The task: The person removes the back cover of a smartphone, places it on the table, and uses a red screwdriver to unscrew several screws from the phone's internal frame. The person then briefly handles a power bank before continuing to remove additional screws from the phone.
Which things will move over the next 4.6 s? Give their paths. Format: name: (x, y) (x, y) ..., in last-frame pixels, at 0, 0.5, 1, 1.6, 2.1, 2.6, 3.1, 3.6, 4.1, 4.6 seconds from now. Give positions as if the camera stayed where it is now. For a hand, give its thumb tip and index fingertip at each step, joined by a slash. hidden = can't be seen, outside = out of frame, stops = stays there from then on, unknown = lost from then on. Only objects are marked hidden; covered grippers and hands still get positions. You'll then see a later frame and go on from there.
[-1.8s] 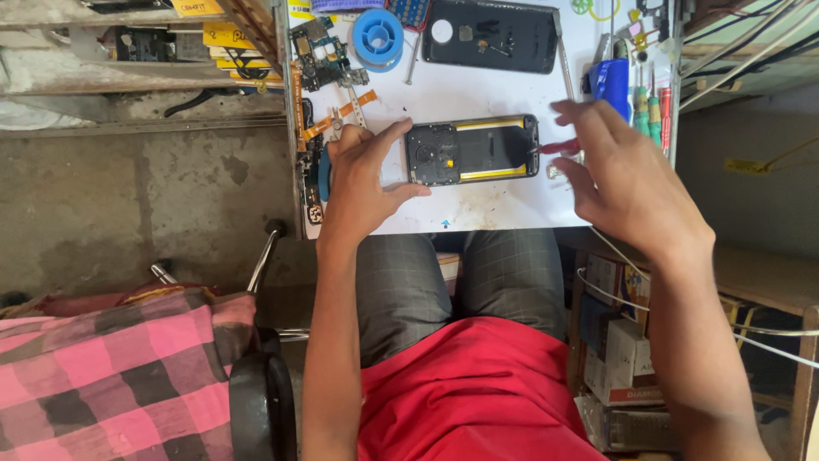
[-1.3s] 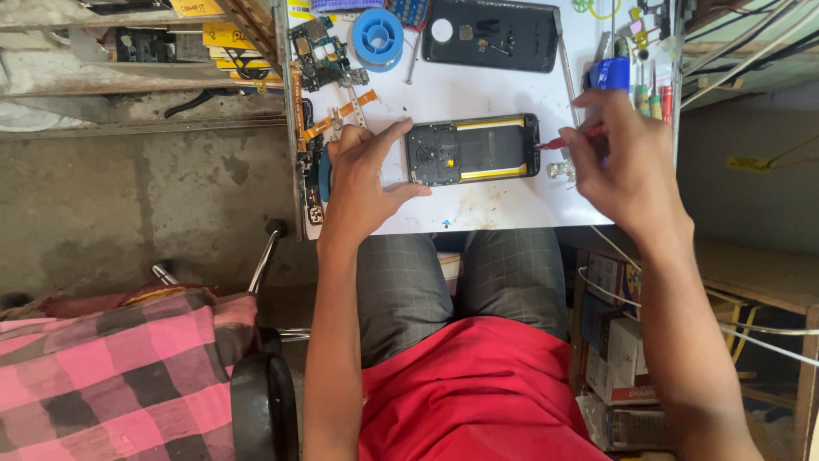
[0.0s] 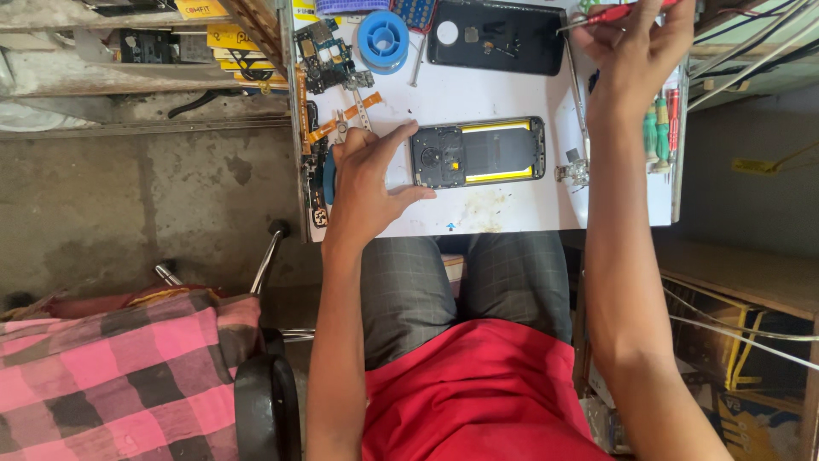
red precision screwdriver: (617, 13) (607, 12) (601, 27) (610, 105) (596, 164) (588, 172) (556, 180) (569, 176) (569, 179) (577, 174)
right hand: (653, 0)/outside outside outside (591, 97)/(640, 81) (576, 157)/(616, 144) (567, 164)/(599, 156) (555, 173)/(575, 184) (576, 175)/(580, 146) (575, 186)/(578, 148) (573, 178)/(581, 135)

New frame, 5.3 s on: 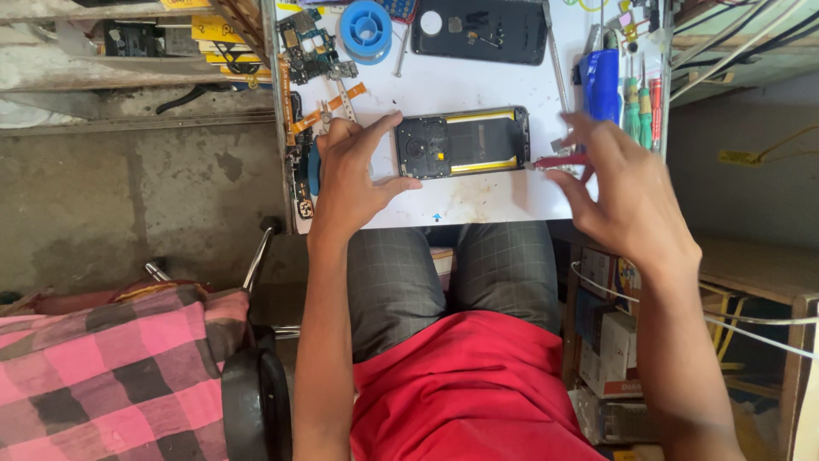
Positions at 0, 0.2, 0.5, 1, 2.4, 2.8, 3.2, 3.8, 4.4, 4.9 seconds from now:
red precision screwdriver: (564, 160) (567, 160) (575, 157) (582, 151) (598, 4) (557, 53) (493, 93) (471, 110) (461, 112) (455, 112)
right hand: (563, 165)/(568, 125) (561, 166)/(573, 119) (560, 161)/(579, 122) (576, 141)/(607, 117) outside (554, 34)/(561, 48) (481, 85)/(508, 54) (454, 109)/(470, 105) (460, 127)/(449, 106) (452, 105)/(454, 84)

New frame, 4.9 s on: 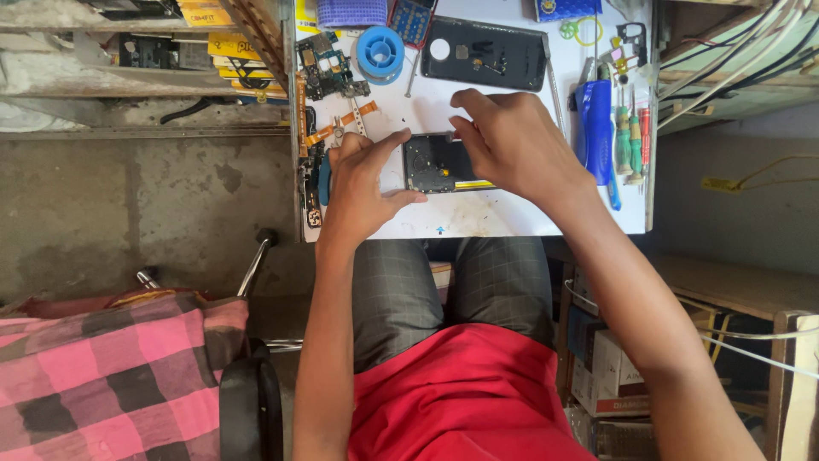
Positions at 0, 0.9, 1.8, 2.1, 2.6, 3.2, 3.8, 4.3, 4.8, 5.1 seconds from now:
red precision screwdriver: (461, 132) (467, 129) (465, 126) (476, 120) (481, 123) (510, 96) (585, 47) stops
right hand: (458, 125)/(461, 106) (467, 139)/(461, 92) (461, 134)/(460, 92) (462, 129)/(465, 93) (462, 131)/(471, 99) (509, 98)/(547, 55) (600, 38)/(604, 42) (604, 30)/(602, 11) (604, 36)/(612, 12) (608, 35)/(626, 8)

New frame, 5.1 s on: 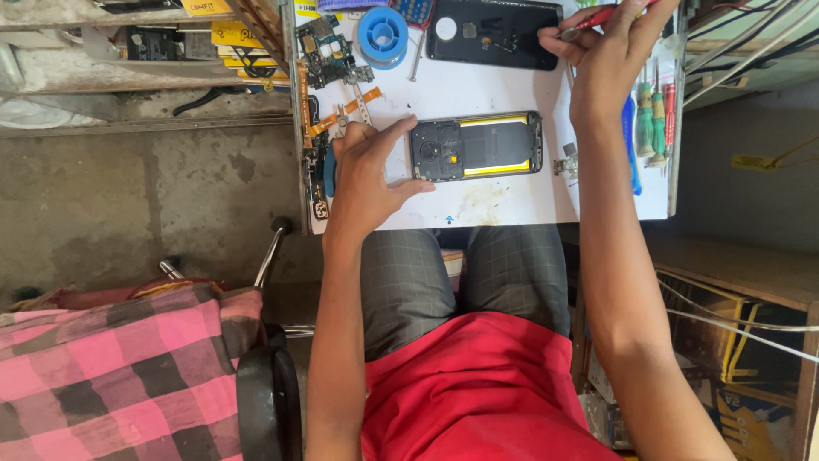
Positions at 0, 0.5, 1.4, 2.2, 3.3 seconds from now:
red precision screwdriver: (598, 18) (600, 18) (612, 114) (543, 154) (543, 154)
right hand: (630, 4)/outside (635, 1)/outside (602, 106)/(652, 90) (598, 161)/(617, 146) outside

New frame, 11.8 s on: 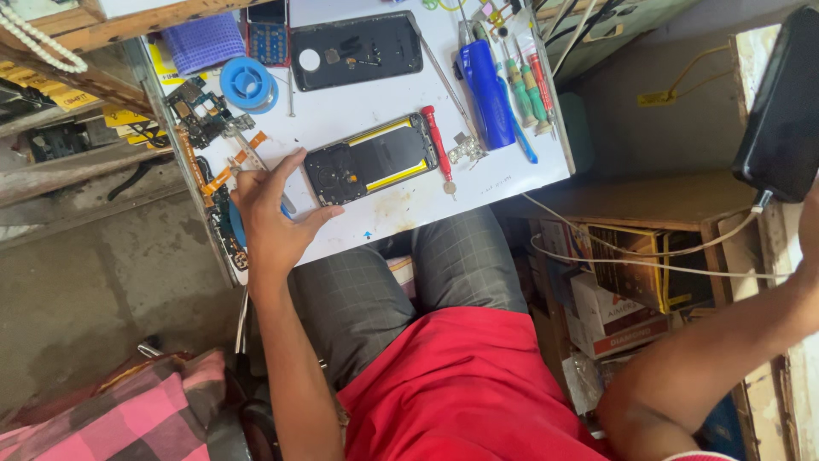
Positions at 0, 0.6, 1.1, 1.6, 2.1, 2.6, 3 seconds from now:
red precision screwdriver: (439, 149) (439, 149) (439, 149) (439, 149) (442, 148) (443, 107) (382, 127)
black power bank with white cable: hidden (779, 135) (750, 157) (750, 157) (750, 157) hidden hidden

